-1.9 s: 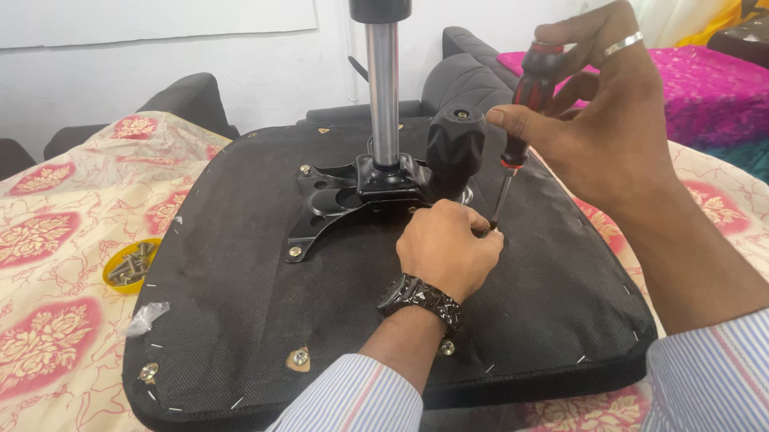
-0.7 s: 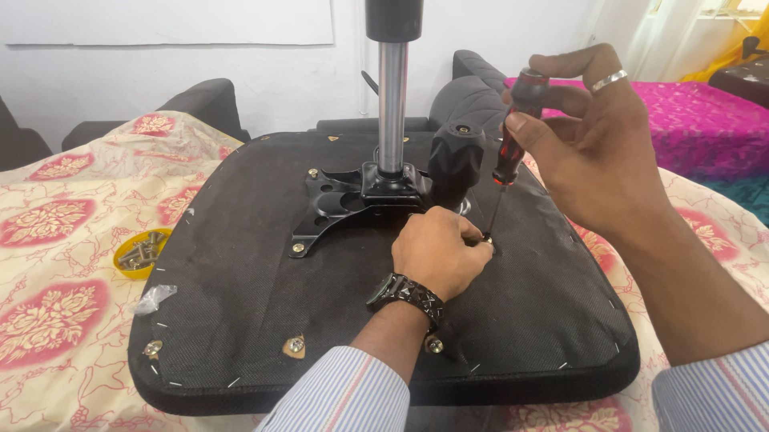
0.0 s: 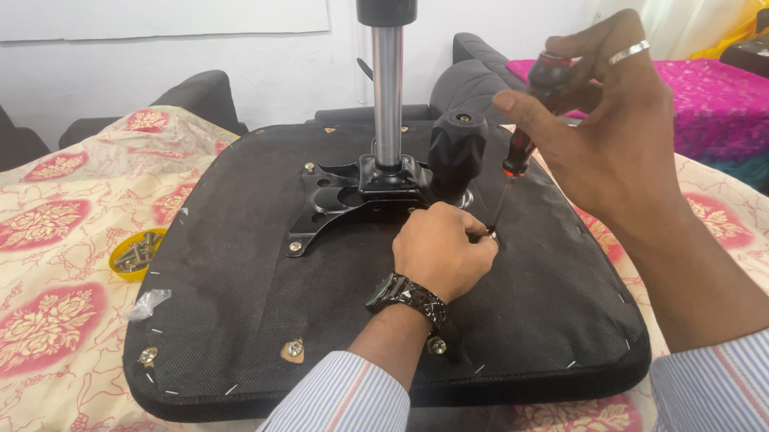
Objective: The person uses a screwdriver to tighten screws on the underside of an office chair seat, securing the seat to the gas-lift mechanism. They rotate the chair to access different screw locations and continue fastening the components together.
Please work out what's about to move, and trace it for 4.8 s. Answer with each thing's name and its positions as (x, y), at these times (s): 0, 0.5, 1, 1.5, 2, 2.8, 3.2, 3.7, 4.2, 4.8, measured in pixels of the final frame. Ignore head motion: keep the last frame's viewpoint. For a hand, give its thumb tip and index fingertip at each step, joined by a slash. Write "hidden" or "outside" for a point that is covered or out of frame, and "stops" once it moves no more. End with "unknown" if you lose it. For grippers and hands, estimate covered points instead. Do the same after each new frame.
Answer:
right hand: (510, 106)/(565, 48) (504, 89)/(535, 43) (518, 101)/(543, 49) (535, 103)/(565, 51) (526, 110)/(553, 49) (525, 116)/(562, 47) (525, 113)/(554, 48) (516, 117)/(564, 44) (524, 115)/(578, 47) (519, 123)/(567, 41)

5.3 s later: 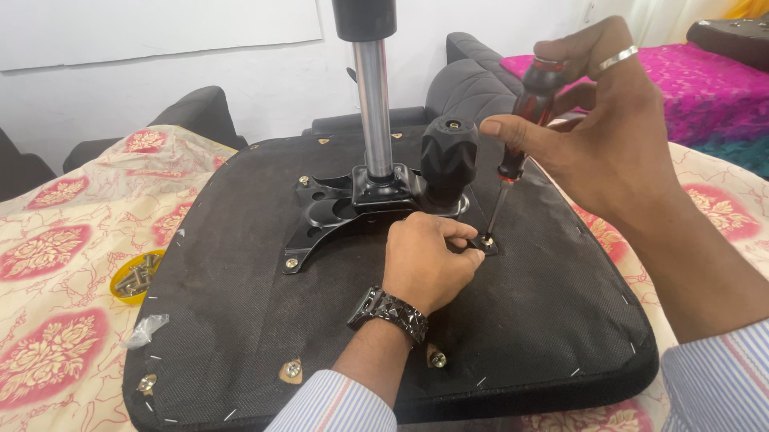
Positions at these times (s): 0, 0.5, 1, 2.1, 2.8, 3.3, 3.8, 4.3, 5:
red and black screwdriver: (513, 158) (504, 152) (500, 151) (487, 150) (499, 155) (497, 153) (503, 150) (507, 153) (502, 157)
left hand: (476, 252)/(473, 231) (493, 244)/(481, 233) (483, 240)/(478, 230) (474, 240)/(473, 229) (475, 245)/(471, 233) (473, 244)/(470, 232) (476, 243)/(473, 232) stops
right hand: (497, 128)/(555, 60) (509, 106)/(537, 54) (491, 107)/(521, 52) (486, 110)/(505, 56) (499, 111)/(531, 57) (498, 106)/(526, 48) (504, 101)/(534, 50) (495, 115)/(546, 61) (491, 114)/(534, 56)

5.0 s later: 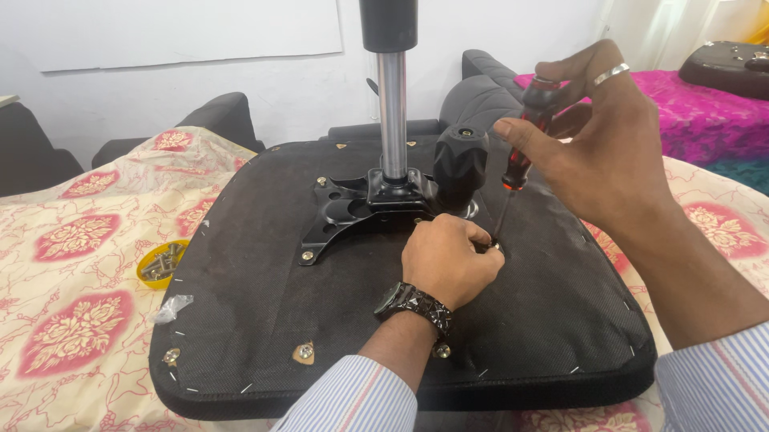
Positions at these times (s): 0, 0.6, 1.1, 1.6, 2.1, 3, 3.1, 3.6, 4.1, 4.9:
right hand: (508, 128)/(551, 75) (527, 115)/(556, 70) (513, 121)/(567, 77) (524, 119)/(557, 68) (518, 125)/(546, 72) (518, 132)/(538, 71) (524, 139)/(543, 81) (517, 138)/(562, 86) (518, 123)/(563, 78) (519, 145)/(569, 83)

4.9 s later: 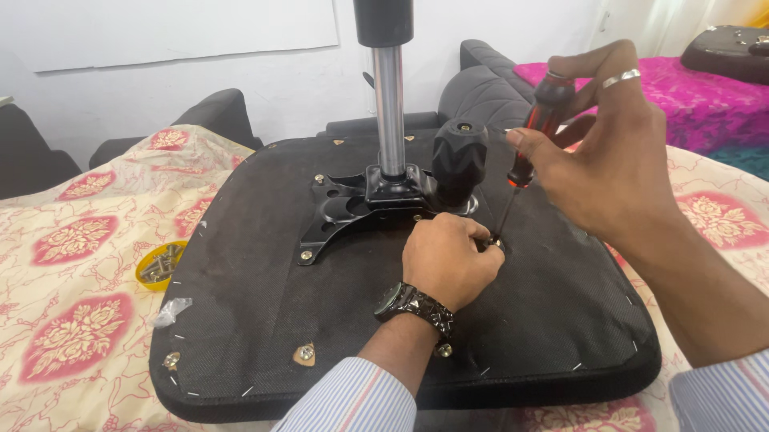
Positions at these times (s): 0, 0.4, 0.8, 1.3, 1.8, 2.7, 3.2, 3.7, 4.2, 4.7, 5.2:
red and black screwdriver: (523, 167) (568, 138) (539, 211) (452, 270) (425, 308) (422, 310) (426, 312) (423, 308) (424, 311) (426, 309) (550, 272)
silver screw: hidden hidden hidden hidden hidden hidden hidden (194, 166) (176, 144) (265, 185) (393, 220)
left hand: (492, 248)/(485, 234) (486, 247)/(483, 236) (447, 219)/(445, 207) (160, 237)/(167, 238) (146, 274)/(146, 265) (178, 261)/(164, 260) (168, 221)/(158, 227) (202, 178)/(182, 143) (182, 163)/(162, 122) (258, 176)/(260, 170) (394, 224)/(396, 217)
right hand: (516, 137)/(566, 72) (576, 93)/(636, 56) (547, 164)/(561, 150) (386, 216)/(404, 190) (345, 277)/(361, 252) (347, 275)/(362, 250) (349, 272)/(364, 248) (349, 272)/(366, 249) (350, 273)/(368, 250) (354, 268)/(371, 246) (466, 216)/(476, 215)

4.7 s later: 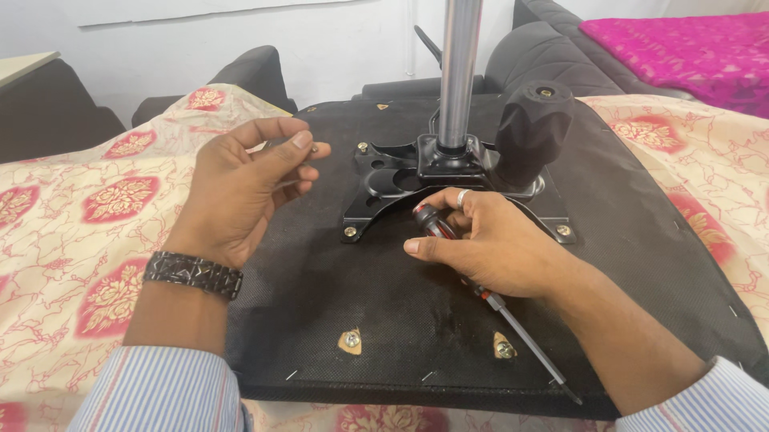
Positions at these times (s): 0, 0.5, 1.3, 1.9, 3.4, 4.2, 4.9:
red and black screwdriver: (487, 293) (645, 262) (655, 256) (638, 216) (491, 111) (495, 46) (481, 27)
black office chair seat with gas lift: (445, 244) (445, 244) (445, 244) (445, 244) (438, 255) (438, 234) (467, 211)
silver screw: (311, 149) (456, 193) (536, 221) hidden hidden hidden hidden
left hand: (304, 138)/(305, 132) (460, 198)/(459, 189) (541, 232)/(535, 205) (374, 184)/(387, 198) (328, 342)/(355, 406) (285, 272)/(305, 302) (269, 144)/(277, 148)
right hand: (409, 245)/(424, 219) (544, 190)/(552, 189) (547, 213)/(581, 242) (531, 148)/(557, 165) (407, 17)/(424, 39) outside outside

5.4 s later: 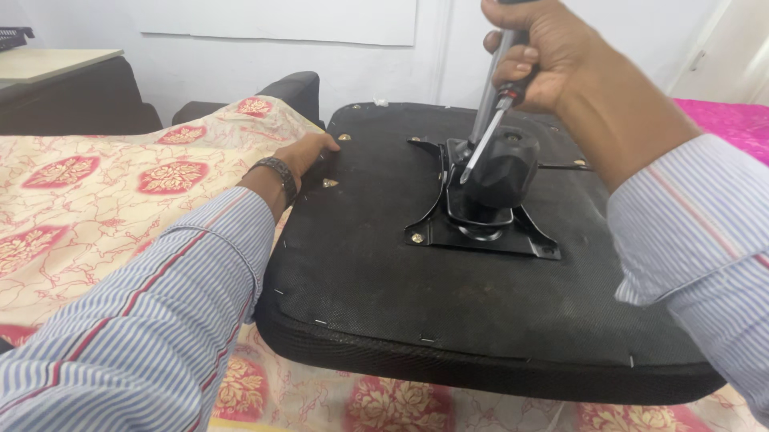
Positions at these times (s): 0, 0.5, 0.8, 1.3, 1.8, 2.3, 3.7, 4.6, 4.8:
red and black screwdriver: (507, 96) (527, 111) (629, 226) (636, 309) (627, 315) (631, 312) (649, 317) stops
black office chair seat with gas lift: (475, 238) (480, 246) (478, 255) stops
silver screw: hidden hidden (432, 239) (548, 285) (579, 323) hidden (546, 272) stops
left hand: (338, 147)/(323, 153) (397, 162)/(380, 178) (459, 235)/(460, 241) (532, 269)/(550, 258) (564, 312)/(570, 295) (557, 351)/(580, 341) (541, 270)/(532, 255) (531, 273)/(528, 261) (535, 278)/(531, 264)
right hand: (490, 5)/(504, 18) (484, 51)/(499, 55) (544, 157)/(566, 176) (550, 243)/(546, 256) (554, 238)/(559, 263) (555, 239)/(555, 252) (560, 256)/(559, 248) (552, 259)/(560, 255) (545, 259)/(558, 259)

